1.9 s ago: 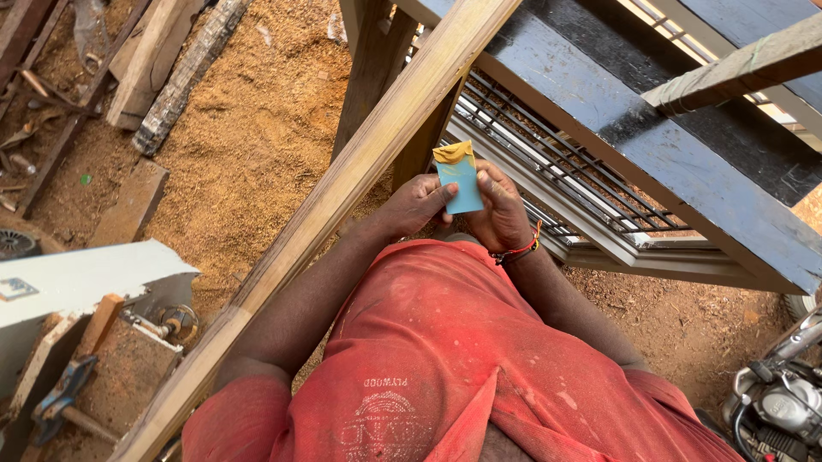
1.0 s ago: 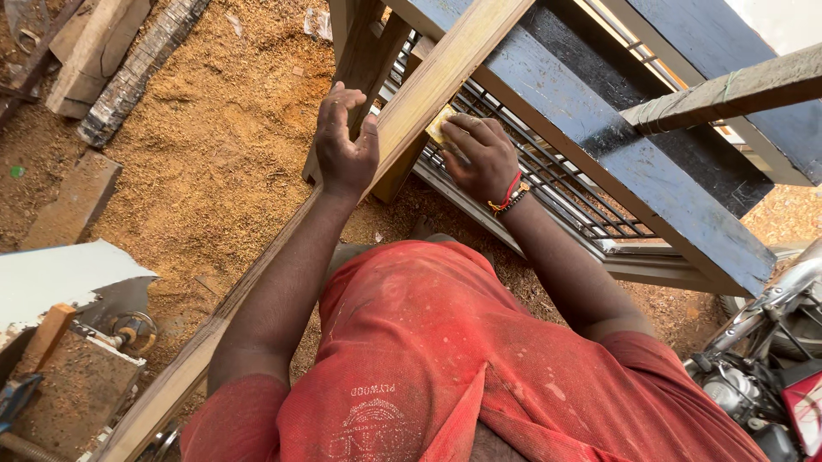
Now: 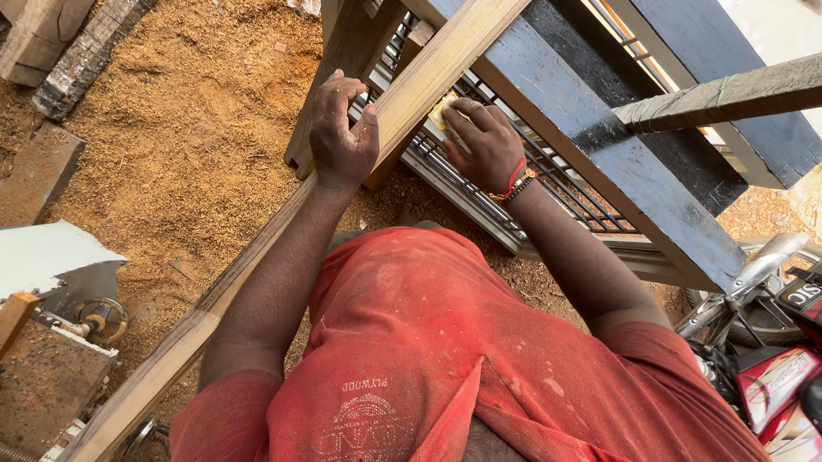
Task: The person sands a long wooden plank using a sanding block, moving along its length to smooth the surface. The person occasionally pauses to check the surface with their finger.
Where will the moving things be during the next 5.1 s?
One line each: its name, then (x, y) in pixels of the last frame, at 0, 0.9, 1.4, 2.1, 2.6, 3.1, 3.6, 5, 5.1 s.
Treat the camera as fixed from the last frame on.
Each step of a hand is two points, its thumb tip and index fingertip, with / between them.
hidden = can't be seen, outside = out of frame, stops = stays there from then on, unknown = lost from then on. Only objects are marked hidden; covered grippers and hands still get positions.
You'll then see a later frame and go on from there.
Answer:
small blue scraper card with yellow putty: (446, 113) (458, 97) (464, 98) (474, 82) (484, 79) (486, 70) (513, 69) (444, 149) (436, 152)
left hand: (369, 106)/(360, 91) (372, 108)/(364, 92) (373, 107)/(368, 103) (380, 104)/(370, 109) (379, 104)/(367, 111) (379, 103)/(365, 108) (385, 105)/(375, 105) (436, 179)/(421, 172) (443, 179)/(429, 166)
right hand: (447, 145)/(445, 112) (458, 132)/(459, 96) (467, 127)/(463, 106) (467, 115)/(473, 77) (485, 105)/(482, 79) (474, 105)/(478, 67) (513, 85)/(510, 64) (460, 145)/(444, 136) (450, 147)/(433, 135)

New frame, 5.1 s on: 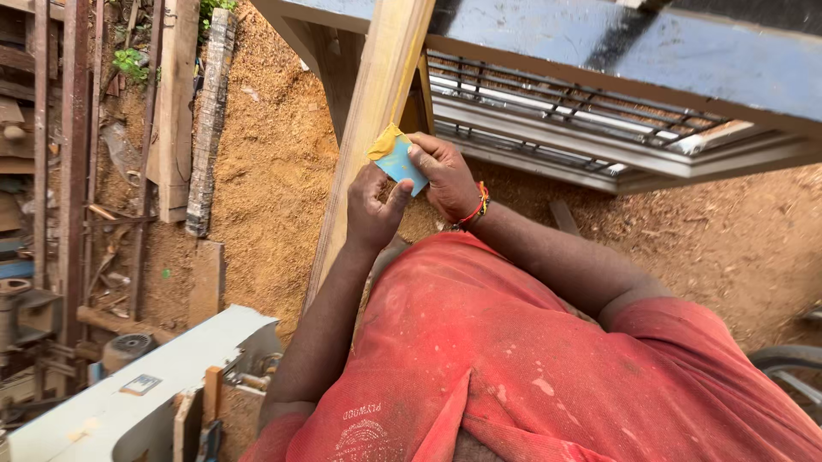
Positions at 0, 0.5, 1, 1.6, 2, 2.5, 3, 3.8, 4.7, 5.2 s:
small blue scraper card with yellow putty: (399, 160) (325, 152) (325, 150) (325, 152) (326, 153) (393, 179) (430, 160) (414, 111) (393, 191) (426, 205)
left hand: (410, 184)/(402, 175) (329, 159)/(337, 163) (330, 159)/(339, 165) (330, 161)/(339, 165) (330, 161)/(339, 166) (391, 190)/(400, 190) (401, 179)/(409, 199) (303, 162)/(309, 162) (302, 166)/(306, 166) (444, 212)/(446, 227)
right hand: (412, 149)/(394, 145) (438, 69)/(421, 22) (439, 98)/(415, 45) (423, 147)/(397, 99) (415, 178)/(386, 136) (423, 160)/(406, 154) (433, 176)/(429, 146) (424, 129)/(407, 107) (405, 196)/(390, 188) (439, 193)/(423, 189)

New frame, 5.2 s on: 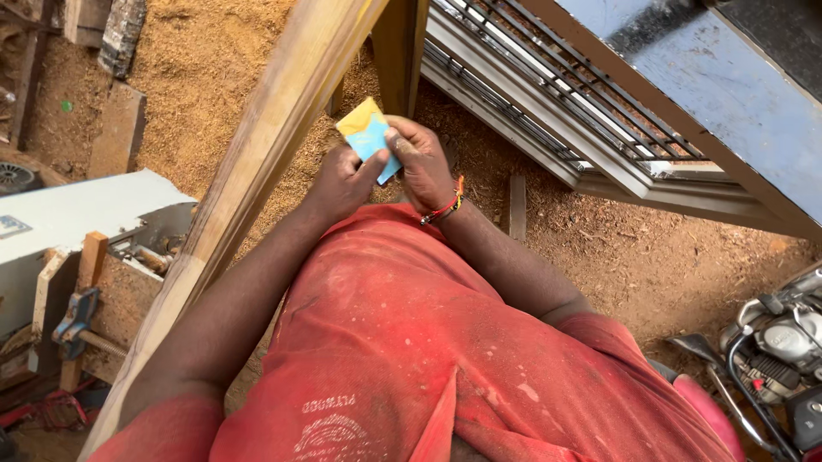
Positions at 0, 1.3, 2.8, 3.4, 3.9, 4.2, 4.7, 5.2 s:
small blue scraper card with yellow putty: (370, 139) (250, 79) (248, 79) (248, 80) (250, 82) (273, 95) (321, 135) (318, 118)
left hand: (387, 154)/(385, 171) (256, 88)/(282, 111) (253, 86)/(278, 106) (254, 89)/(280, 110) (256, 91)/(280, 115) (280, 106)/(295, 125) (335, 142)/(334, 161) (324, 130)/(319, 149)
right hand: (390, 129)/(373, 117) (377, 68)/(370, 25) (370, 93)/(352, 26) (359, 106)/(339, 46) (348, 129)/(325, 72) (344, 119)/(335, 87) (327, 137)/(326, 107) (347, 143)/(320, 128)

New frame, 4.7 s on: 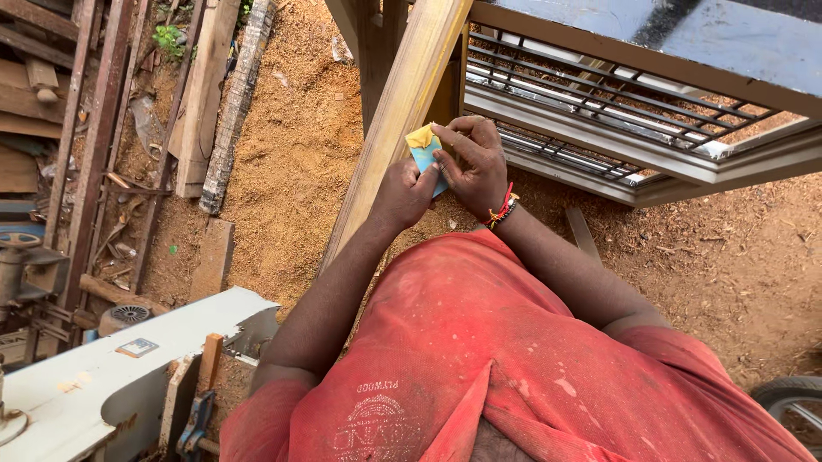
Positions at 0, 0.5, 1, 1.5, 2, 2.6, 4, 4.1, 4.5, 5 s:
small blue scraper card with yellow putty: (428, 158) (418, 152) (336, 144) (336, 143) (338, 143) (338, 144) (435, 150) (438, 147) (419, 145) (341, 132)
left hand: (436, 164)/(436, 183) (422, 163)/(418, 182) (343, 147)/(359, 163) (343, 146)/(361, 163) (345, 146)/(362, 163) (345, 146)/(361, 162) (440, 170)/(441, 171) (435, 174)/(433, 176) (416, 171)/(417, 171) (351, 148)/(352, 164)
right hand: (435, 155)/(435, 126) (445, 163)/(424, 154) (436, 136)/(425, 105) (440, 136)/(422, 114) (447, 131)/(421, 99) (445, 158)/(416, 129) (444, 173)/(443, 167) (443, 169)/(444, 165) (424, 172)/(418, 157) (439, 118)/(430, 81)

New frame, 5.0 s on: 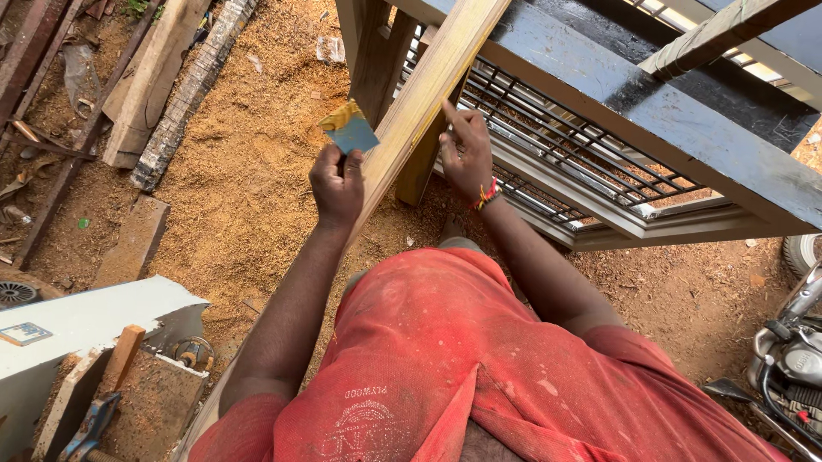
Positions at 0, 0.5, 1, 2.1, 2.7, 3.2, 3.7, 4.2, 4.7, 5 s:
small blue scraper card with yellow putty: (349, 130) (344, 132) (345, 133) (347, 135) (419, 192) (426, 204) (451, 187) (388, 141) (358, 141) (359, 142)
left hand: (358, 148)/(352, 164) (352, 149)/(346, 164) (354, 150)/(345, 166) (352, 153)/(351, 162) (403, 205)/(420, 205) (413, 213)/(427, 217) (432, 193)/(431, 203) (381, 159)/(385, 167) (353, 160)/(355, 171) (354, 158)/(358, 167)
right hand: (445, 136)/(445, 100) (449, 141)/(442, 96) (443, 157)/(436, 107) (431, 177)/(418, 135) (426, 174)/(419, 155) (429, 192)/(441, 192) (451, 196)/(442, 192) (454, 146)/(456, 118) (454, 143)/(438, 95) (443, 160)/(425, 117)

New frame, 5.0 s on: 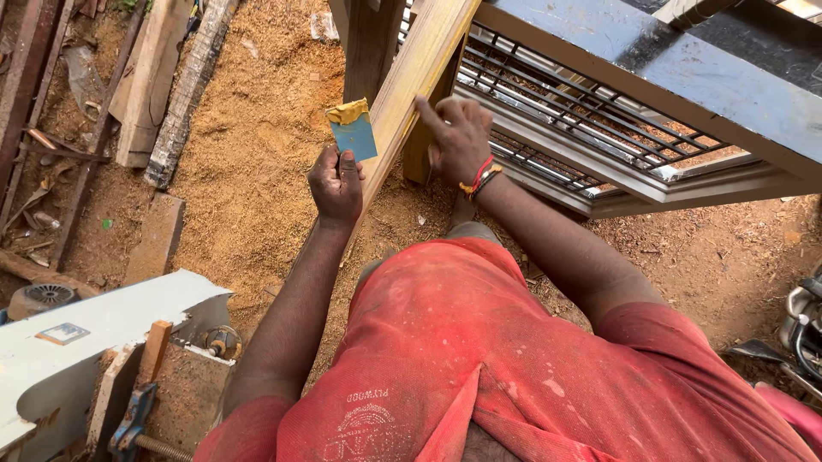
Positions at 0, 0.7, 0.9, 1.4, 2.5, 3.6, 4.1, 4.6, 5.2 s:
small blue scraper card with yellow putty: (352, 131) (352, 132) (354, 133) (354, 135) (350, 137) (356, 137) (355, 137) (355, 138) (423, 168)
left hand: (348, 149)/(354, 157) (348, 151)/(353, 161) (349, 152)/(352, 162) (348, 154)/(352, 166) (344, 157)/(349, 168) (349, 156)/(350, 169) (349, 156)/(350, 170) (350, 158)/(351, 172) (405, 181)/(413, 188)
right hand: (442, 141)/(418, 98) (442, 120)/(439, 64) (436, 137)/(433, 78) (423, 148)/(427, 95) (421, 151)/(411, 124) (411, 183)/(406, 139) (408, 181)/(404, 140) (422, 156)/(423, 112) (439, 183)/(419, 171)

